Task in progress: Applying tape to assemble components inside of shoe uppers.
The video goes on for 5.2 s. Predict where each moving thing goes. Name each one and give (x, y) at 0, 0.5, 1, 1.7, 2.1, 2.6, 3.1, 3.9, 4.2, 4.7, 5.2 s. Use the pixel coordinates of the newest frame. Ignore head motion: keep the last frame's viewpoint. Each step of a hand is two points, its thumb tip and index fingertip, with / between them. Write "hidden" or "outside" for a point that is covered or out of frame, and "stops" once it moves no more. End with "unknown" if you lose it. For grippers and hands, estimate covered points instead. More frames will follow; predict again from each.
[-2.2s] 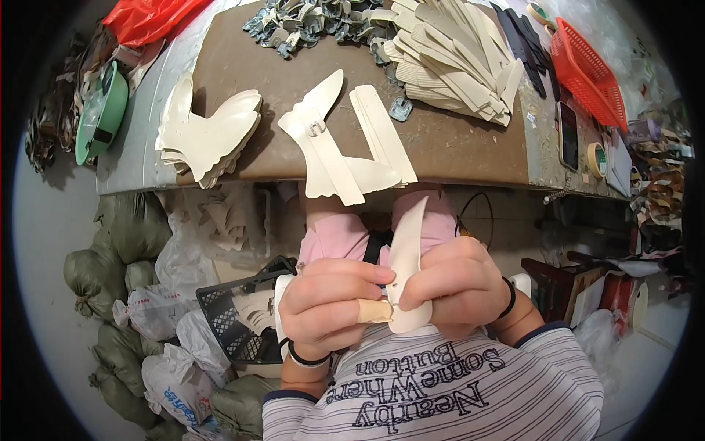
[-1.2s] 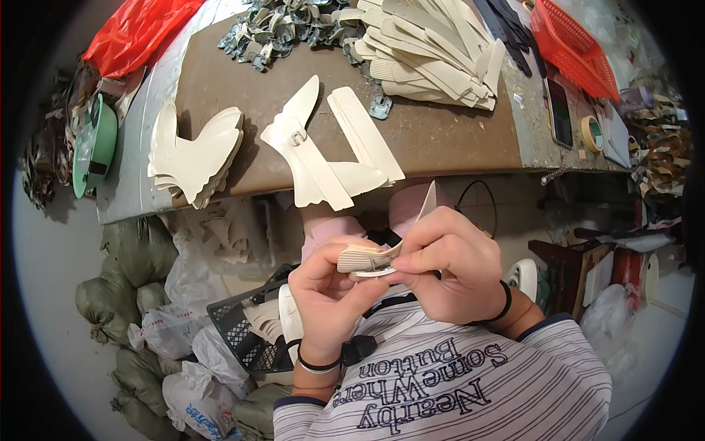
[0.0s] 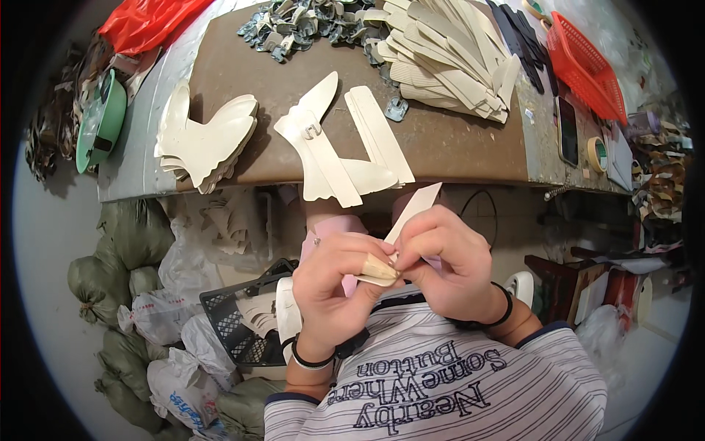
cream leather strap: (401, 226) (382, 253) (376, 260) (380, 266) (372, 254) (358, 247) (393, 252) (393, 253) (393, 254) (382, 258) (372, 261)
cream-covered metal buckle: (377, 281) hidden hidden (389, 242) (379, 231) (382, 233) (415, 231) hidden hidden (375, 267) (366, 249)
cream scalloped shoe upper: (199, 138) (199, 138) (199, 138) (194, 142) (202, 137) (308, 209) (379, 211) (388, 282) (387, 296) (378, 244) (369, 221)
left hand: (399, 275)/(387, 264) (382, 268)/(367, 259) (373, 304)/(373, 297) (183, 151)/(169, 153) (192, 144)/(160, 143) (276, 223)/(263, 203) (355, 251)/(329, 224) (371, 299)/(354, 271) (377, 294)/(357, 274) (376, 287)/(347, 258) (365, 264)/(341, 231)
right hand: (395, 267)/(401, 258) (397, 263)/(394, 254) (396, 278)/(395, 258) (395, 261)/(392, 246) (390, 251)/(387, 234) (383, 249)/(380, 219) (419, 235)/(414, 215) (380, 293)/(397, 272) (383, 283)/(403, 251) (388, 273)/(389, 241) (380, 259)/(376, 238)

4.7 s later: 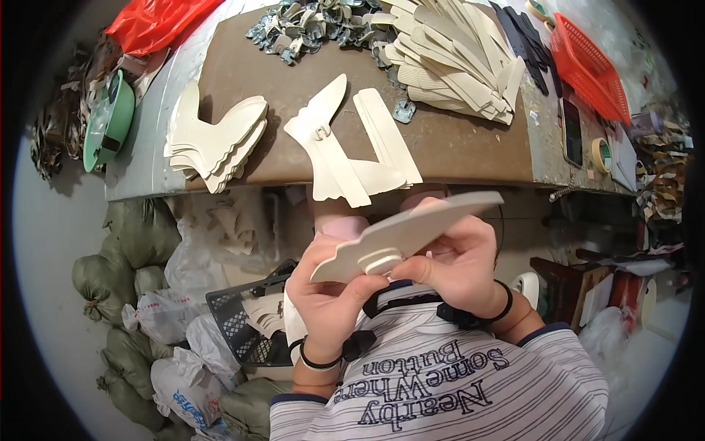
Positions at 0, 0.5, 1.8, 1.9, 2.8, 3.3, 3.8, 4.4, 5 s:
cream leather strap: (389, 255) (380, 259) (435, 277) (436, 280) (450, 288) (447, 290) (446, 292) (412, 315) (394, 278)
cream-covered metal buckle: (382, 263) (373, 247) (418, 274) (419, 277) (435, 287) (433, 288) (431, 291) (421, 313) (385, 262)
cream scalloped shoe upper: (386, 240) (376, 219) (392, 262) (393, 265) (402, 276) (400, 278) (398, 281) (381, 295) (363, 240)
left hand: (384, 284)/(355, 255) (372, 262)/(348, 229) (366, 241)/(372, 230) (365, 243)/(373, 233) (381, 280)/(382, 256) (382, 274)/(383, 258) (386, 275)/(386, 256) (373, 286)/(415, 269) (384, 266)/(365, 235)
right hand: (395, 270)/(396, 238) (387, 256)/(383, 236) (418, 260)/(410, 249) (419, 264)/(410, 254) (433, 278)/(424, 269) (430, 280)/(422, 271) (429, 284)/(421, 275) (425, 307)/(424, 292) (398, 260)/(397, 248)

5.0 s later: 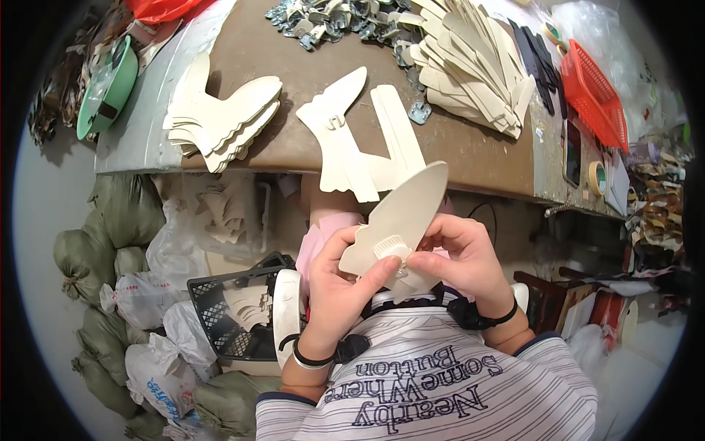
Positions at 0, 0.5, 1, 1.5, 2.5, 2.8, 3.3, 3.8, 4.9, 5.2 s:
cream leather strap: (405, 276) (400, 285) (397, 275) (433, 312) (423, 291) (399, 275) hidden hidden hidden (410, 251)
cream-covered metal buckle: (398, 259) (396, 252) (400, 270) (427, 304) (415, 283) (396, 273) hidden hidden hidden (386, 228)
cream scalloped shoe upper: (392, 232) (381, 226) (402, 244) (412, 271) (405, 253) (393, 247) (410, 280) (413, 291) (414, 298) (391, 206)
left hand: (397, 262)/(379, 230) (391, 237)/(377, 214) (395, 238)/(395, 238) (389, 244)/(403, 252) (370, 223)/(399, 221) (362, 233)/(371, 222) (399, 317)/(403, 306) (404, 303)/(396, 283) (404, 323)/(403, 313) (371, 227)/(354, 203)
right hand: (411, 258)/(410, 246) (408, 242)/(401, 238) (412, 240)/(403, 236) (432, 241)/(409, 239) (416, 217)/(399, 222) (413, 266)/(411, 252) (429, 291)/(425, 283) (429, 303)/(425, 292) (429, 322)/(424, 312) (437, 212)/(437, 199)

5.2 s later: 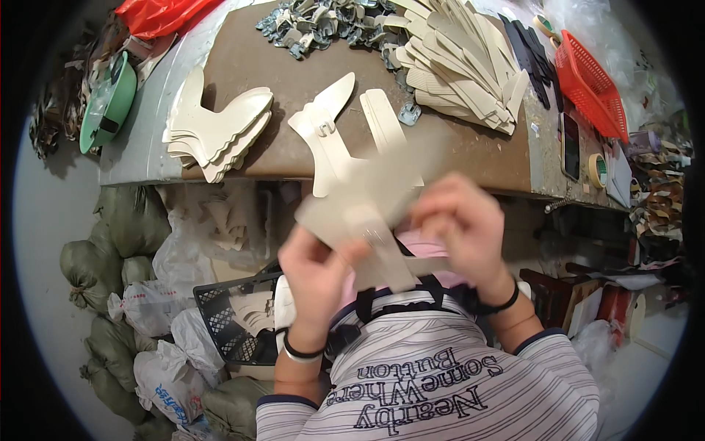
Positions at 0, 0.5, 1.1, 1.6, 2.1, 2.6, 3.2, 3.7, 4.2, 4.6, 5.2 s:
cream leather strap: (388, 256) (337, 170) stops
cream-covered metal buckle: (371, 233) (326, 132) (320, 132) stops
cream scalloped shoe upper: (366, 212) (332, 148) (325, 158) stops
cream-covered metal buckle: (409, 115) (430, 140) (451, 168) (459, 180) (470, 208) (444, 210) (433, 213) (423, 225) (406, 249) (403, 245) (421, 247)
cream leather strap: (386, 123) (386, 123) (408, 145) (412, 146) (454, 200) (435, 205) (428, 205) (427, 215) (457, 215) (439, 218) (457, 213)
left hand: (360, 232)/(343, 209) (317, 137)/(288, 122) (380, 121)/(382, 88) (380, 114)/(397, 81) (409, 176)/(411, 178) (413, 214)/(416, 199) (411, 222)/(410, 210) (405, 238)/(400, 215) (386, 240)/(403, 229) (384, 233)/(400, 229) (406, 257)/(398, 237)
right hand: (426, 215)/(425, 201) (424, 125)/(413, 106) (454, 172)/(440, 152) (462, 182)/(450, 165) (463, 209)/(459, 189) (447, 211)/(446, 194) (433, 215)/(437, 202) (422, 237)/(431, 223) (422, 255)/(425, 245) (421, 253)/(417, 242) (418, 245)/(427, 227)

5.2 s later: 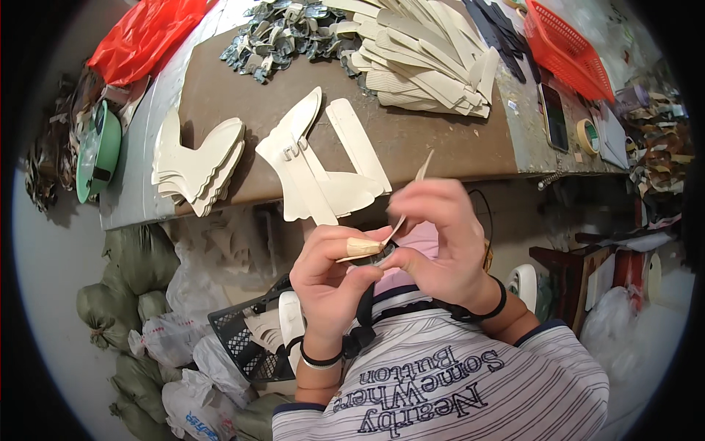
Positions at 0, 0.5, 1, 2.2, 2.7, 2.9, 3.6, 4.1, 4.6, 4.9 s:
cream-covered metal buckle: (384, 255) (377, 265) (370, 260) (376, 229) (367, 214) (388, 221) (392, 227) (348, 287) hidden hidden
cream leather strap: (400, 220) (392, 219) (362, 253) (371, 255) (352, 234) (367, 246) (374, 247) (334, 293) hidden hidden
cream scalloped shoe upper: (192, 159) (192, 159) (192, 159) (194, 160) (353, 189) (363, 204) (381, 203) (348, 257) (361, 278) (377, 271)
left hand: (376, 265)/(366, 246) (386, 275)/(368, 252) (369, 267)/(354, 260) (170, 167)/(161, 163) (323, 238)/(321, 220) (332, 245)/(333, 229) (360, 253)/(355, 238) (336, 289)/(330, 260) (312, 303)/(323, 266) (352, 290)/(344, 275)
right hand: (389, 251)/(390, 233) (385, 264)/(394, 251) (379, 261)/(373, 248) (387, 247)/(375, 218) (369, 224)/(367, 202) (385, 229)/(385, 205) (391, 237)/(391, 217) (361, 286)/(372, 265) (369, 291)/(363, 274) (367, 283)/(367, 268)

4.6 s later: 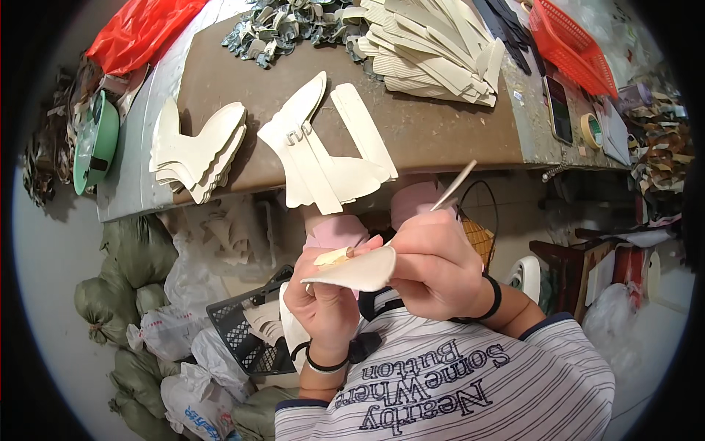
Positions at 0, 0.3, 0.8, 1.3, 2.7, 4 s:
cream scalloped shoe upper: (369, 265) (385, 257) (389, 281) (392, 281) (389, 300) (385, 298)
left hand: (321, 290)/(332, 251) (362, 276)/(354, 261) (381, 309)/(365, 294) (392, 313)/(385, 308) (388, 312)/(382, 317) (387, 323)/(380, 315)
right hand: (379, 278)/(375, 259) (379, 269)/(380, 252) (393, 300)/(405, 290) (398, 301)/(396, 289) (403, 311)/(402, 318) (396, 311)/(404, 316)

